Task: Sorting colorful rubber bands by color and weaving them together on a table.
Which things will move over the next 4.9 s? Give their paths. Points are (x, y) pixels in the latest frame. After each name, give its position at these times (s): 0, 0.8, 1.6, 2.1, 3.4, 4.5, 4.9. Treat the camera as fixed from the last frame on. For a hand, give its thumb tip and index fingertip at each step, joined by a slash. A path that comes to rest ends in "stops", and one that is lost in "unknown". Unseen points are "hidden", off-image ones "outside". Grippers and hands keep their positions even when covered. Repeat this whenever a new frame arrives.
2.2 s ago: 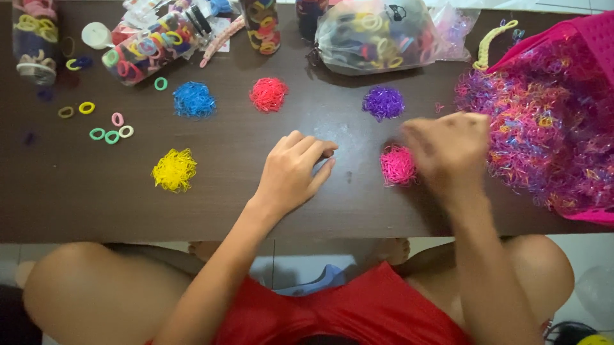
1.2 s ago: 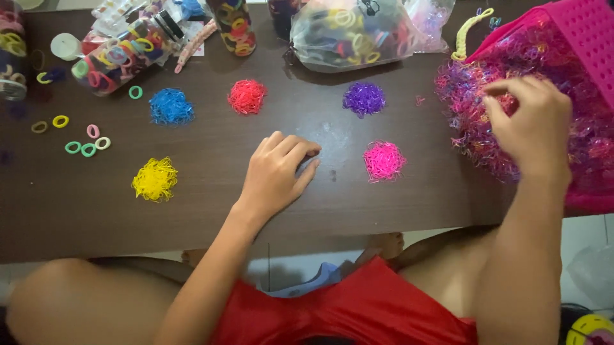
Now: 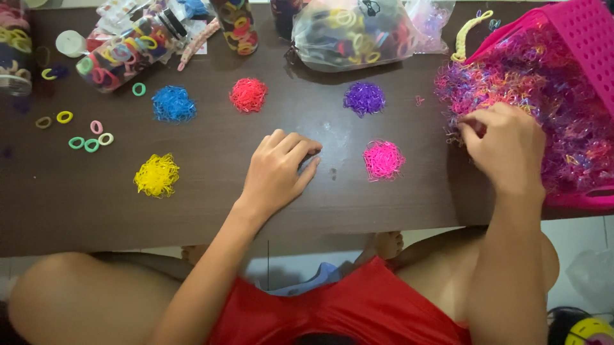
small red rubber band: hidden hidden (457, 112) (352, 161) (254, 97) hidden hidden
left hand: (313, 156)/(315, 150) (313, 157)/(315, 150) (313, 157)/(315, 150) (344, 168)/(343, 157) (252, 103)/(251, 91) (301, 141)/(303, 136) (302, 140)/(305, 136)
right hand: (468, 127)/(466, 122) (470, 126)/(468, 118) (464, 117)/(463, 111) (360, 156)/(357, 163) (452, 104)/(453, 95) (436, 99)/(447, 95) (395, 96)/(392, 91)

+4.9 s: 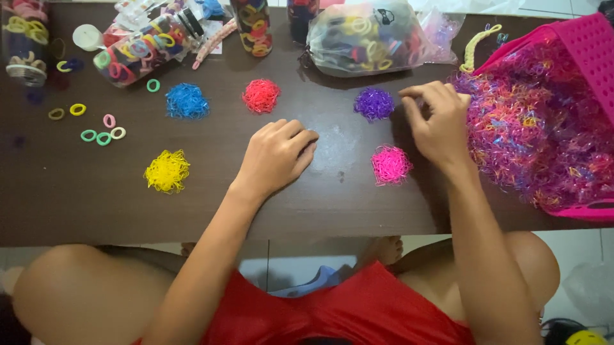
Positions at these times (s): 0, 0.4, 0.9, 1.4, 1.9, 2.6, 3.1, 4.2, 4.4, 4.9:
small pink rubber band: hidden hidden hidden (416, 107) (420, 111) (417, 122) hidden hidden hidden hidden
right hand: (404, 101)/(401, 96) (418, 124)/(413, 122) (409, 125)/(403, 114) (421, 109)/(428, 101) (421, 120)/(427, 113) (423, 126)/(421, 127) (507, 100)/(500, 94) (505, 98)/(508, 94) (510, 92)/(516, 86) (513, 92)/(514, 86)

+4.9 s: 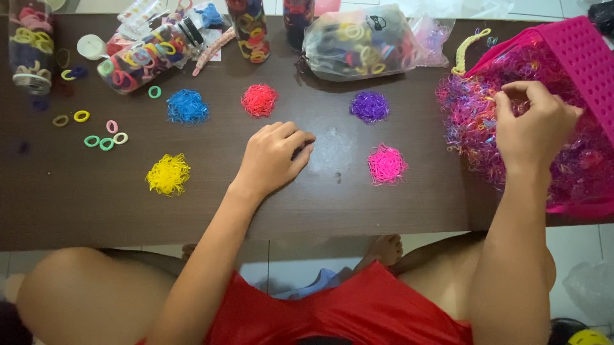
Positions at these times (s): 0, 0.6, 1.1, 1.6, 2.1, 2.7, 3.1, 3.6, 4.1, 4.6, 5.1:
small yellow rubber band: (499, 93) (338, 167) (167, 158) (132, 158) stops
small purple rubber band: hidden hidden hidden hidden hidden (453, 98) (409, 112) hidden hidden hidden hidden
small blue rubber band: hidden hidden hidden hidden hidden hidden hidden hidden (445, 102) (362, 155) (356, 158)
small red rubber band: hidden hidden hidden hidden hidden hidden hidden hidden (445, 102) (363, 155) (357, 158)
left hand: (307, 145)/(310, 138) (336, 168)/(333, 165) (158, 166)/(158, 159) (241, 132)/(234, 123) (292, 128)/(292, 112) (296, 131)/(296, 120) (304, 135)/(306, 126) (303, 135)/(305, 127) (306, 138)/(310, 130) (355, 157)/(357, 151) (350, 156)/(352, 152)
right hand: (508, 94)/(508, 88) (349, 166)/(349, 159) (389, 147)/(387, 139) (487, 105)/(484, 101) (456, 101)/(460, 93) (462, 95)/(462, 95) (416, 115)/(418, 115) (469, 101)/(476, 100) (451, 106)/(452, 102) (364, 159)/(363, 157) (362, 164)/(363, 165)

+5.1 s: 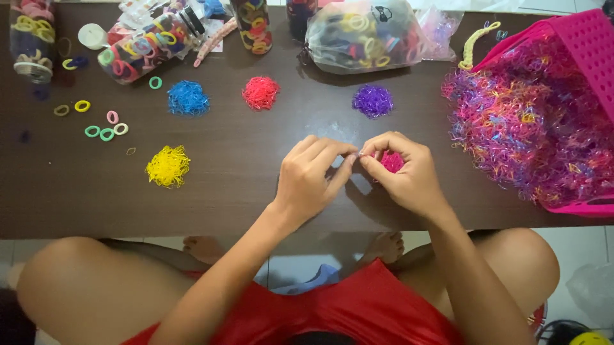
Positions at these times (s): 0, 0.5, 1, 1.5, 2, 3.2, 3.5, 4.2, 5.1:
small blue rubber band: (358, 154) (357, 156) (339, 147) (185, 93) hidden hidden hidden hidden hidden
small red rubber band: (360, 154) (361, 156) (357, 160) (419, 119) (370, 141) (255, 89) hidden hidden hidden
left hand: (353, 153)/(354, 148) (353, 156)/(352, 159) (335, 152)/(338, 154) (183, 98)/(178, 98) (331, 149)/(331, 133) (253, 95)/(248, 84) (253, 94)/(250, 83) (263, 96)/(261, 87) (320, 138)/(324, 129)
right hand: (364, 161)/(365, 161) (361, 158)/(362, 151) (363, 156)/(362, 157) (426, 124)/(427, 119) (373, 144)/(377, 138) (456, 113)/(458, 104) (452, 108)/(459, 103) (400, 107)/(403, 93) (465, 116)/(461, 107)

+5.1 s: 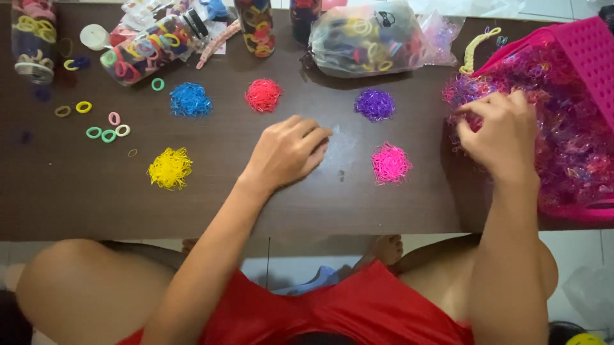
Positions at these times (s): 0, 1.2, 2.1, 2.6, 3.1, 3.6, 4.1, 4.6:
right hand: (467, 119)/(462, 110) (426, 134)/(431, 125) (488, 112)/(484, 106) (478, 142)/(475, 135) (451, 156)/(456, 147) (465, 156)/(458, 147) (469, 139)/(468, 131) (473, 135)/(472, 127)

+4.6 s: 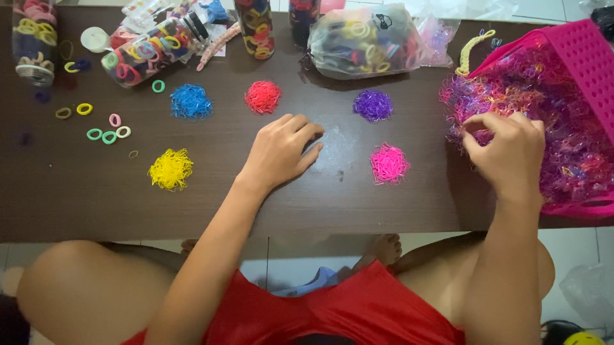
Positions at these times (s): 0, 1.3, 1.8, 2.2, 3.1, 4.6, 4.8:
small yellow rubber band: (464, 129) (350, 163) (169, 150) hidden hidden hidden hidden
small blue rubber band: hidden hidden hidden hidden hidden (269, 102) (197, 82)
left hand: (317, 143)/(319, 132) (345, 166)/(340, 163) (157, 165)/(160, 148) (187, 158)/(175, 136) (297, 147)/(298, 150) (268, 101)/(267, 112) (193, 89)/(194, 86)
right hand: (472, 133)/(471, 125) (357, 162)/(358, 152) (401, 137)/(402, 133) (427, 129)/(427, 127) (465, 122)/(467, 117) (370, 148)/(370, 138) (411, 123)/(413, 114)

